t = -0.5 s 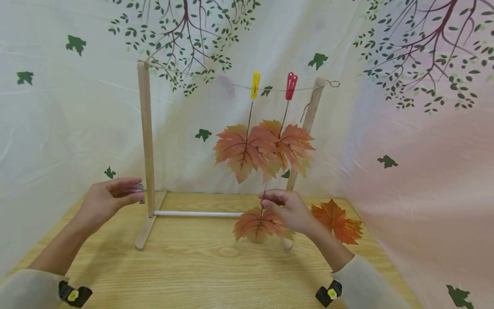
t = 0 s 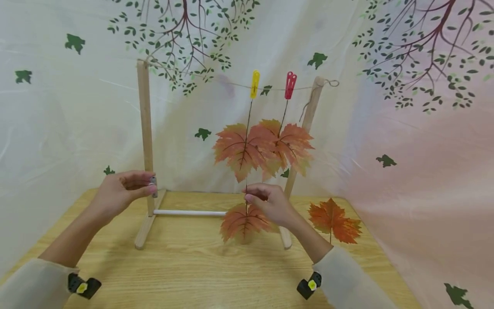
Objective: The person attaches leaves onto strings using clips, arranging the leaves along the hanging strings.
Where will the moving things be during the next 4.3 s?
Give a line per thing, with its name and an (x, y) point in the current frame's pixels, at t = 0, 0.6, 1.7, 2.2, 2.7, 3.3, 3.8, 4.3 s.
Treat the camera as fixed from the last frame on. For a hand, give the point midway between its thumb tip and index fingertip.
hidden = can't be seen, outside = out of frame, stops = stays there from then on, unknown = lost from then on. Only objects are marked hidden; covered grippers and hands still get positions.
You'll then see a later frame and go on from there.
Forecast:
gray clothespin: (154, 185) (169, 168) (185, 116) (188, 91) (197, 74) (204, 63) (216, 68) (217, 71)
orange maple leaf: (246, 222) (227, 215) (207, 185) (208, 166) (206, 156) (204, 153) (209, 152) (210, 151)
left hand: (156, 183) (172, 164) (191, 110) (193, 84) (202, 65) (209, 52) (221, 57) (222, 59)
right hand: (245, 195) (227, 185) (210, 150) (211, 129) (208, 118) (207, 113) (211, 114) (214, 113)

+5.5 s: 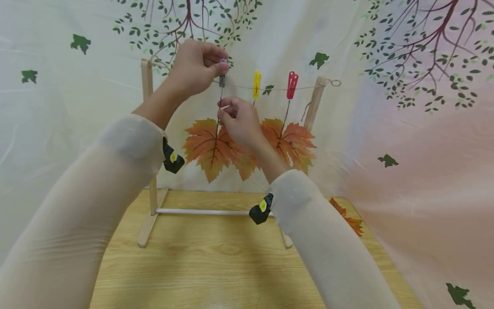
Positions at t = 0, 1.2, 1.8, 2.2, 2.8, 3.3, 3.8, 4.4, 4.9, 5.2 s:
orange maple leaf: (347, 218) (347, 218) (347, 218) (347, 218) (347, 218) (347, 218) (347, 218) (347, 218) (328, 216) (330, 215)
left hand: (228, 63) (230, 68) (231, 67) (228, 65) (206, 82) (166, 108) (118, 146) (103, 197) (101, 218) (103, 218)
right hand: (218, 109) (221, 107) (222, 108) (227, 106) (248, 123) (281, 147) (324, 169) (329, 213) (333, 239) (330, 242)

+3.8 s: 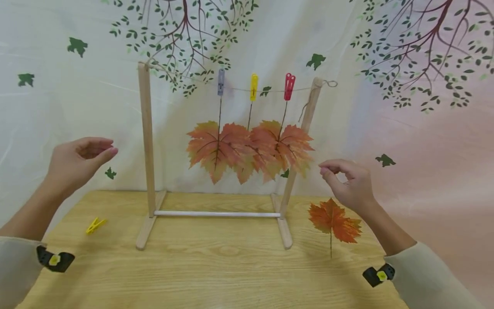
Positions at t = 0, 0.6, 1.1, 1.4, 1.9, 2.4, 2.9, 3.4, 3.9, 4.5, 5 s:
yellow clothespin: (96, 226) (96, 226) (96, 223) (97, 223) (101, 219) (101, 219) (101, 219) (100, 220) (100, 219) (101, 213) (108, 199)
orange maple leaf: (333, 221) (333, 221) (329, 217) (330, 216) (330, 216) (332, 218) (335, 221) (328, 220) (324, 215) (319, 240) (299, 232)
left hand: (116, 149) (101, 200) (99, 222) (101, 221) (106, 217) (106, 217) (107, 217) (108, 218) (107, 217) (107, 212) (115, 196)
right hand: (322, 169) (327, 213) (331, 239) (329, 242) (327, 240) unknown

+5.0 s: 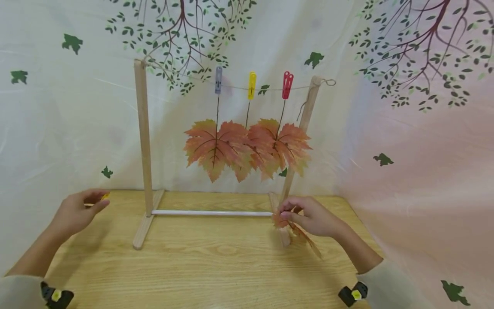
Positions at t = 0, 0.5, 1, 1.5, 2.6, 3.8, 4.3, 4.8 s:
yellow clothespin: (104, 198) (111, 186) (124, 180) (142, 163) (153, 112) (160, 59) (173, 54) (184, 58)
orange maple leaf: (297, 232) (279, 230) (255, 228) (230, 220) (193, 182) (181, 153) stops
left hand: (111, 196) (116, 186) (128, 176) (146, 157) (158, 106) (165, 48) (178, 43) (188, 47)
right hand: (281, 215) (261, 208) (238, 201) (221, 185) (189, 143) (178, 109) (179, 107) (182, 104)

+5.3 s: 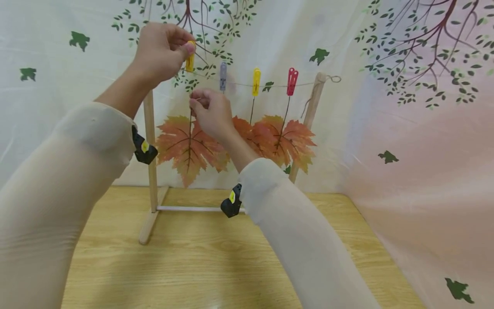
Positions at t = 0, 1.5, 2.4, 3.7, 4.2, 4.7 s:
yellow clothespin: (191, 57) (194, 66) (194, 70) stops
left hand: (194, 46) (200, 55) (201, 55) (199, 58) stops

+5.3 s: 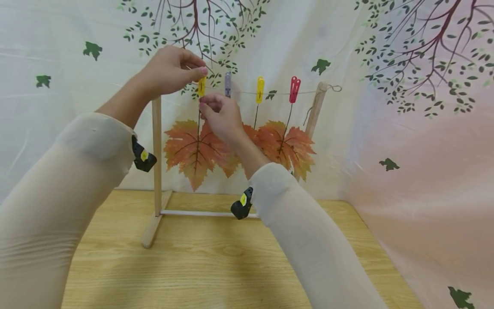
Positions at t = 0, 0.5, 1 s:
left hand: (207, 68) (199, 61) (188, 77)
right hand: (200, 103) (202, 105) (216, 111)

